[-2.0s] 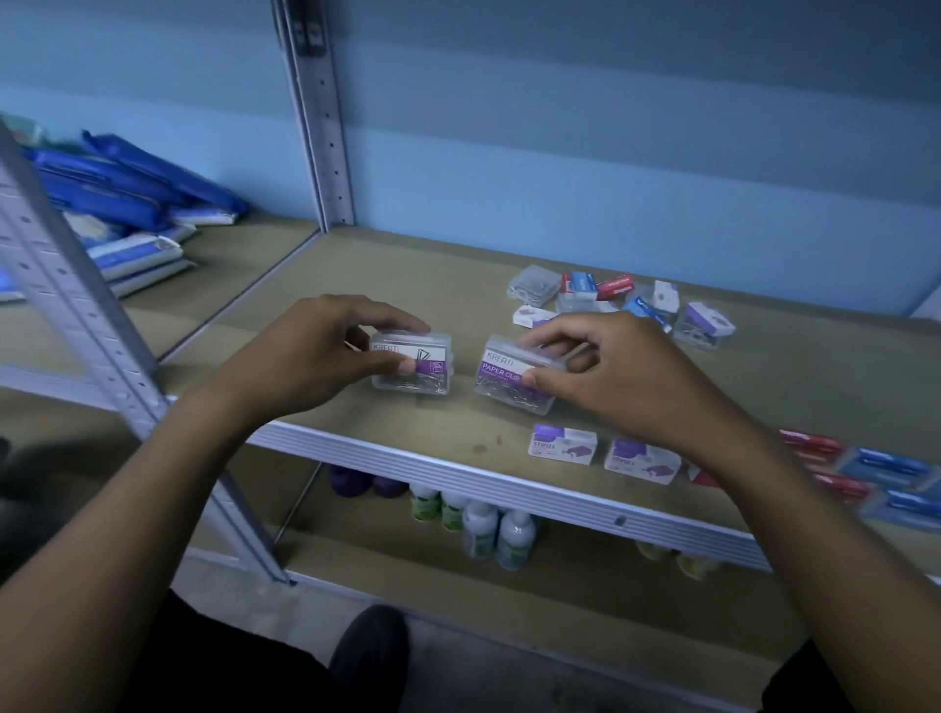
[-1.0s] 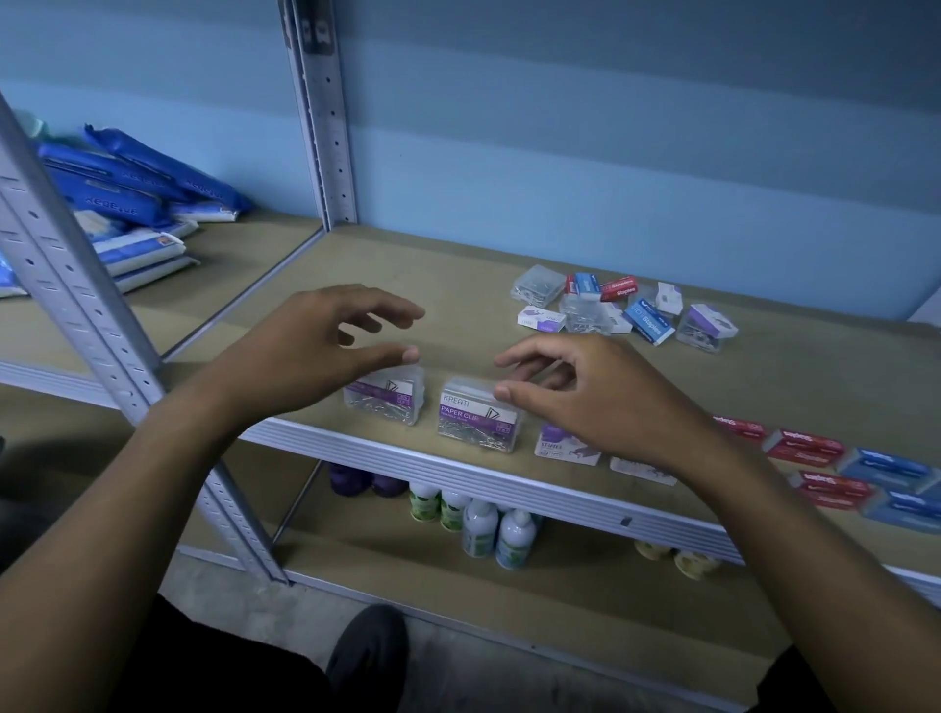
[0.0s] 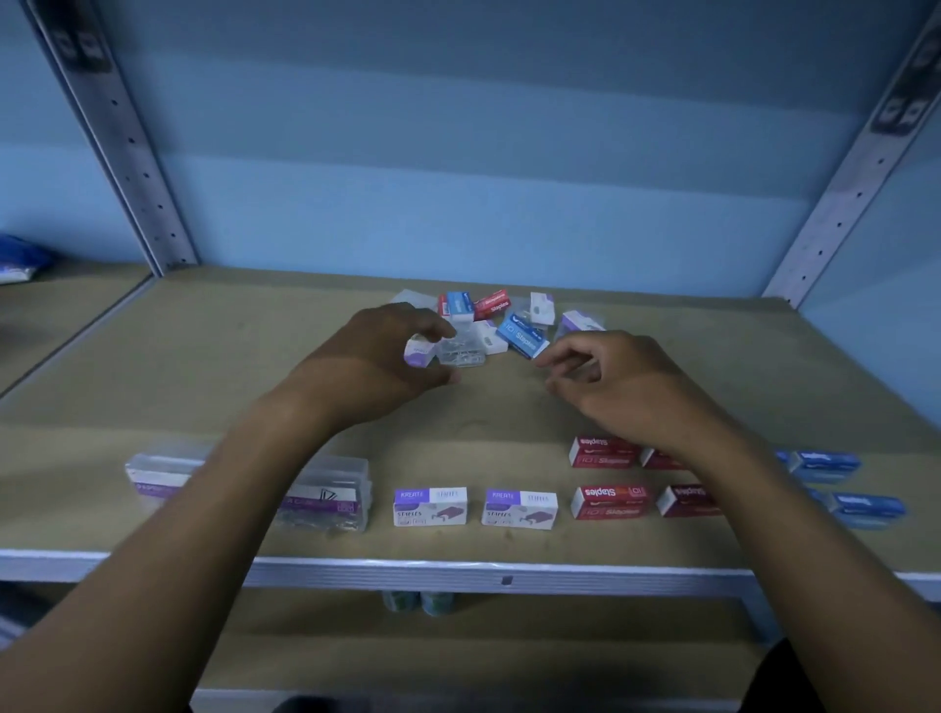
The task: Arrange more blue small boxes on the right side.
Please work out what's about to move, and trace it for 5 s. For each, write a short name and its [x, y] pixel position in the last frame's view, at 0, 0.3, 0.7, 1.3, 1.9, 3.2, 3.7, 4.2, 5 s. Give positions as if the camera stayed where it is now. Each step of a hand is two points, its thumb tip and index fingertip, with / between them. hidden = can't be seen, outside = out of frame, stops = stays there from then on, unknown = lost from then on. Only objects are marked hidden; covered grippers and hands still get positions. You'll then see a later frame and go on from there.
small blue staples box: [459, 304] [459, 304] [460, 301] [463, 321] [455, 397] [433, 413] [433, 415] [444, 402] [708, 407]
small blue staples box: [522, 335] [522, 334] [523, 335] [527, 366] [533, 404] [527, 405] [527, 407] [541, 399] [799, 410]
left hand: [458, 372]/[453, 334] [460, 311]/[452, 273] [469, 309]/[456, 287] [480, 339]/[468, 308] [474, 427]/[451, 381] [425, 415]/[440, 404] [422, 405]/[433, 385] [439, 398]/[442, 390] [719, 400]/[714, 393]
right hand: [551, 381]/[537, 368] [545, 355]/[529, 324] [536, 354]/[520, 324] [557, 375]/[526, 341] [558, 411]/[532, 393] [528, 407]/[498, 407] [535, 387]/[507, 386] [549, 390]/[530, 385] [809, 411]/[793, 393]

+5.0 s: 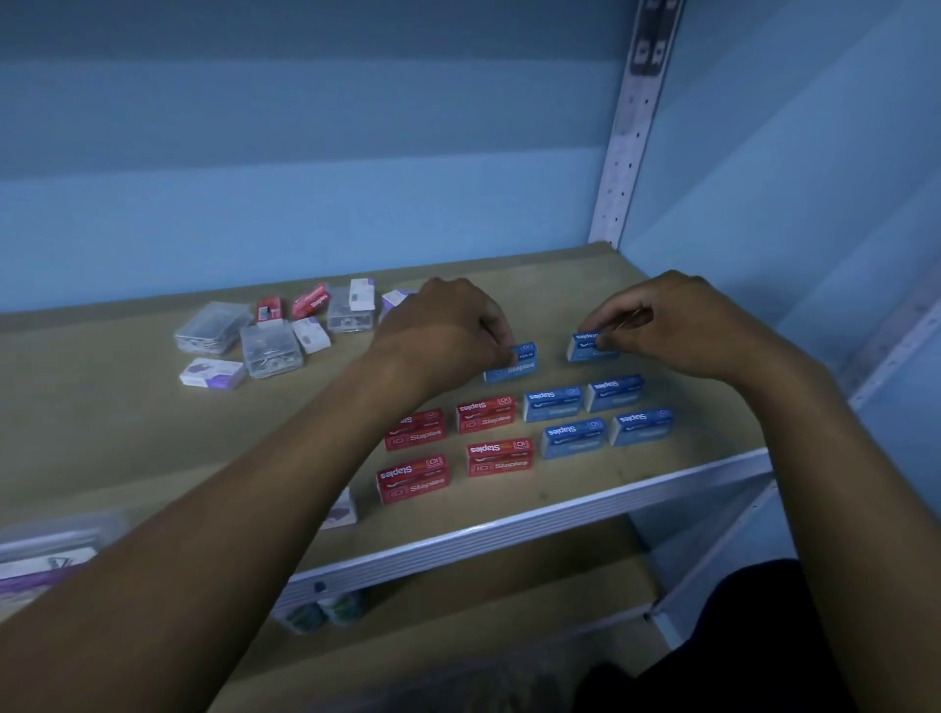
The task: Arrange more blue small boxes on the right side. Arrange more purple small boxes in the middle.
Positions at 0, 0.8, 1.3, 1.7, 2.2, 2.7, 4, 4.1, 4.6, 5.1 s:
small blue staples box: [510, 362] [542, 371] [526, 369] stops
small blue staples box: [593, 345] [592, 364] [583, 363] stops
small purple and white staples box: [310, 335] [310, 335] hidden hidden hidden hidden [328, 366] [329, 376] [324, 400] [317, 389]
small purple and white staples box: [394, 300] [394, 300] [394, 300] [394, 300] [394, 300] [394, 300] [399, 342] [403, 347] [397, 376] [397, 377]
left hand: [514, 353]/[512, 347] [545, 367]/[535, 358] [435, 354]/[425, 348] [362, 360]/[358, 345] [402, 361]/[398, 348] [345, 363]/[333, 324] [333, 366]/[328, 344] [328, 386]/[329, 358] [328, 413]/[328, 363] [319, 393]/[314, 367]
right hand: [600, 345]/[584, 331] [603, 360]/[582, 347] [560, 325]/[548, 322] [540, 309]/[518, 318] [600, 353]/[579, 348] [481, 311]/[467, 294] [412, 341]/[403, 331] [415, 349]/[404, 333] [405, 378]/[389, 362] [397, 374]/[387, 365]

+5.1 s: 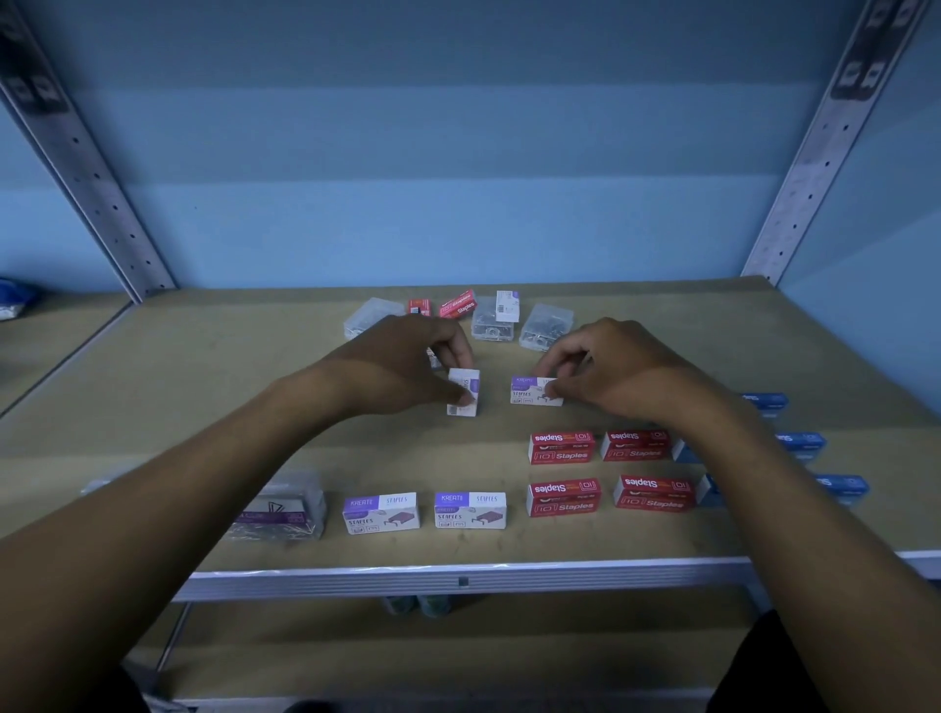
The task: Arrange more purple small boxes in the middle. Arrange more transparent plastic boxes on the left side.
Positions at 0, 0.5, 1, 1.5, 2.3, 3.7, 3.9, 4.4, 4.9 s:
small purple and white staples box: [463, 391] [439, 409] [442, 416] [437, 428] [396, 440] [397, 460] stops
small purple and white staples box: [535, 391] [531, 395] [530, 395] [530, 395] [490, 425] [483, 458] stops
clear plastic paper clip box: [424, 340] [424, 340] [424, 340] [424, 340] [424, 340] [422, 349] [423, 349] [440, 384] [447, 383]
clear plastic paper clip box: [545, 326] [545, 326] [545, 326] [545, 326] [545, 326] [543, 331] [544, 330] [534, 374] [535, 371]
left hand: [474, 397]/[471, 371] [432, 424]/[444, 388] [440, 429]/[438, 411] [441, 448]/[437, 410] [401, 438]/[407, 420] [433, 385]/[426, 320] [441, 381]/[427, 326] [430, 405]/[440, 361] [433, 394]/[453, 359]
right hand: [543, 389]/[535, 379] [540, 396]/[532, 385] [536, 393]/[528, 383] [535, 394]/[527, 386] [489, 422]/[486, 411] [557, 361]/[539, 324] [587, 364]/[541, 327] [553, 367]/[518, 348] [530, 389]/[527, 353]

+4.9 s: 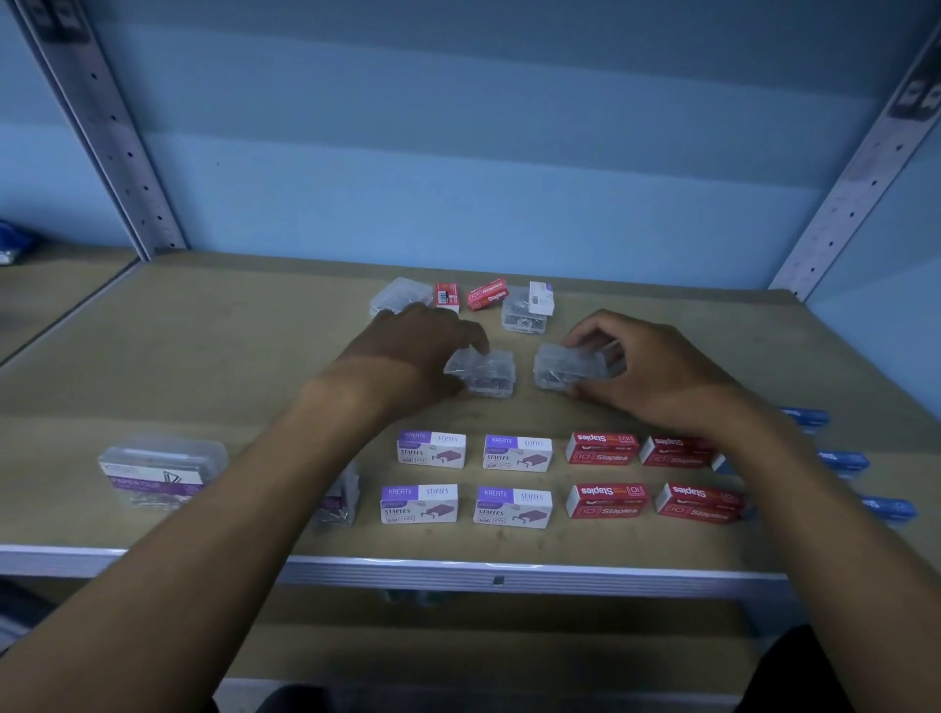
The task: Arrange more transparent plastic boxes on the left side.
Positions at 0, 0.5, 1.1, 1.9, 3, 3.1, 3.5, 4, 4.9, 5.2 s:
clear plastic paper clip box: [482, 372] [475, 368] [470, 368] [468, 369] [213, 391] [201, 395] [181, 418] [186, 406] stops
clear plastic paper clip box: [569, 368] [577, 373] [571, 373] [571, 374] [358, 384] [352, 393] [338, 408] [343, 422] stops
left hand: [467, 383]/[489, 348] [473, 338]/[468, 358] [458, 358]/[479, 341] [458, 358]/[474, 325] [215, 370]/[247, 337] [204, 375]/[237, 344] [184, 399]/[223, 370] [275, 357]/[296, 320] [418, 376]/[425, 325] [398, 373]/[414, 338]
right hand: [567, 385]/[567, 348] [590, 332]/[578, 349] [579, 386]/[575, 347] [572, 369]/[562, 310] [362, 387]/[360, 356] [356, 398]/[351, 366] [332, 419]/[331, 383] [464, 350]/[445, 344] [516, 346]/[524, 297] [538, 333]/[528, 319]

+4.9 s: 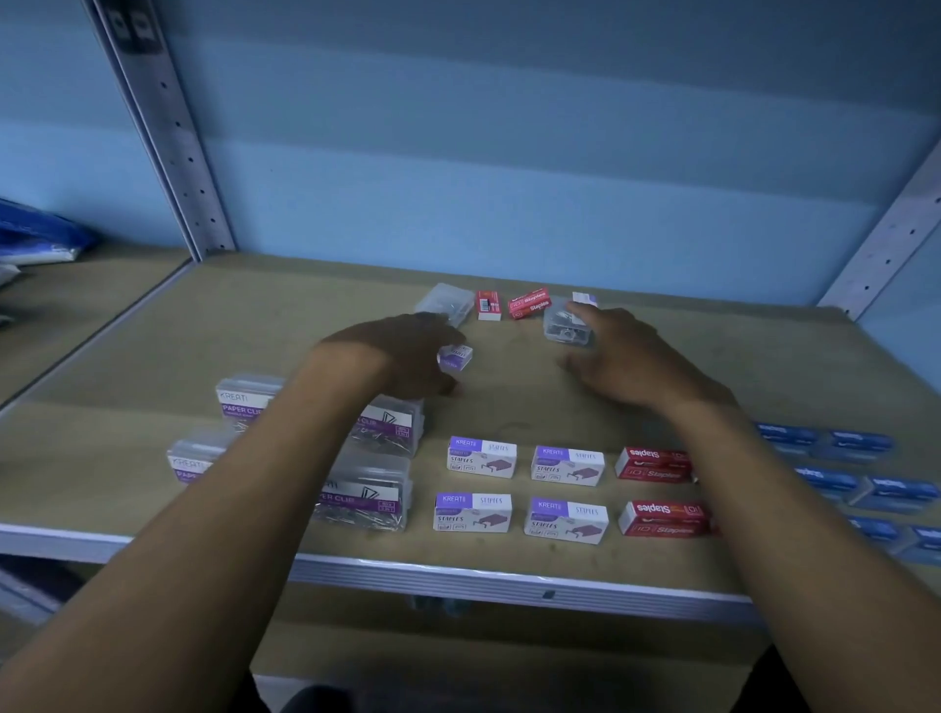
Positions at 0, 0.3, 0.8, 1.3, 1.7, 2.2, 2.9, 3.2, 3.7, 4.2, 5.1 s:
small purple and white staples box: [454, 356] [452, 359] [456, 373] [492, 369] [494, 374] [494, 397] [490, 399] [488, 402] [486, 405] stops
small purple and white staples box: [585, 301] [588, 324] [573, 364] [586, 371] [578, 378] [584, 385] [566, 411] [558, 414] stops
left hand: [465, 383]/[470, 333] [443, 379]/[459, 345] [443, 386]/[451, 359] [501, 362]/[511, 342] [490, 373]/[500, 342] [481, 401]/[496, 374] [485, 404]/[491, 388] [482, 408]/[491, 386] [483, 407]/[491, 395] [507, 386]/[491, 364] [510, 345]/[455, 327]
right hand: [561, 356]/[568, 307] [584, 344]/[574, 330] [581, 367]/[571, 344] [593, 381]/[564, 347] [582, 389]/[587, 371] [594, 374]/[581, 376] [559, 415]/[536, 347] [551, 413]/[532, 346] [560, 414]/[555, 401] [577, 384]/[567, 380] [574, 353]/[565, 329]

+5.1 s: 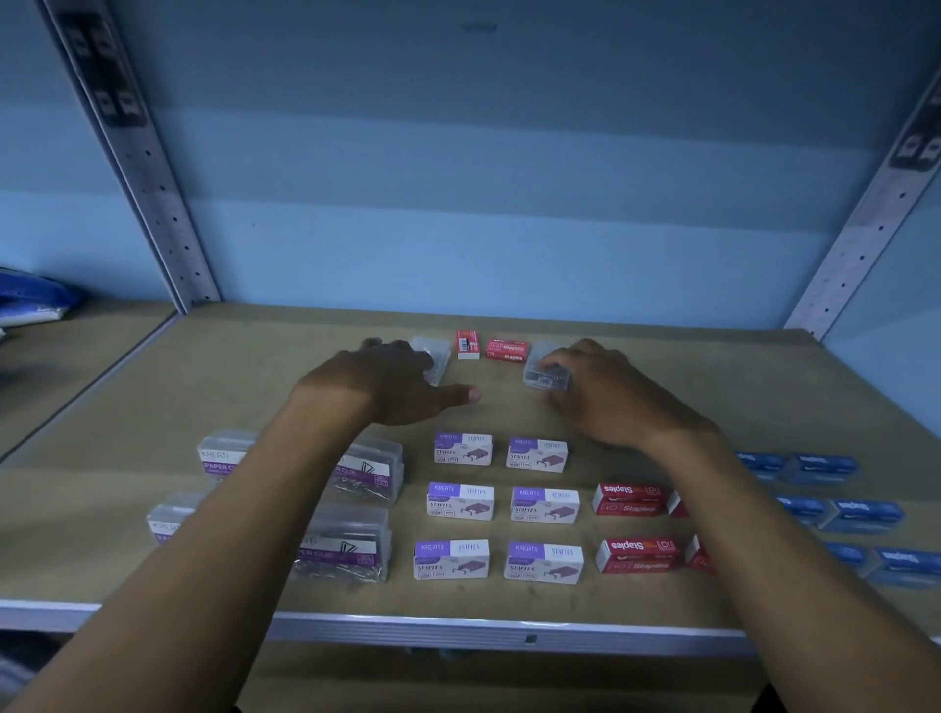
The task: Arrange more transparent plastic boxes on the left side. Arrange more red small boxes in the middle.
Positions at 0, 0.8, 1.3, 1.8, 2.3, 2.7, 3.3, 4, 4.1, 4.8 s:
clear plastic paper clip box: [431, 357] [438, 401] [431, 396] [427, 389] [432, 389] [429, 387] [321, 382] [289, 411] [290, 412] hidden
clear plastic paper clip box: [545, 369] [549, 398] [555, 393] [554, 391] [563, 392] [567, 391] [439, 375] [387, 407] stops
left hand: [484, 388]/[434, 369] [434, 426]/[444, 377] [413, 372]/[440, 373] [425, 392]/[424, 366] [422, 381]/[429, 361] [417, 385]/[426, 362] [304, 372]/[328, 347] [270, 402]/[297, 376] [272, 407]/[293, 369] [453, 354]/[447, 313]
right hand: [548, 390]/[540, 366] [554, 415]/[543, 379] [576, 368]/[557, 374] [563, 401]/[557, 363] [567, 394]/[542, 319] [569, 401]/[552, 356] [444, 380]/[426, 342] [389, 417]/[378, 378] [379, 419]/[375, 376] [529, 354]/[517, 339]

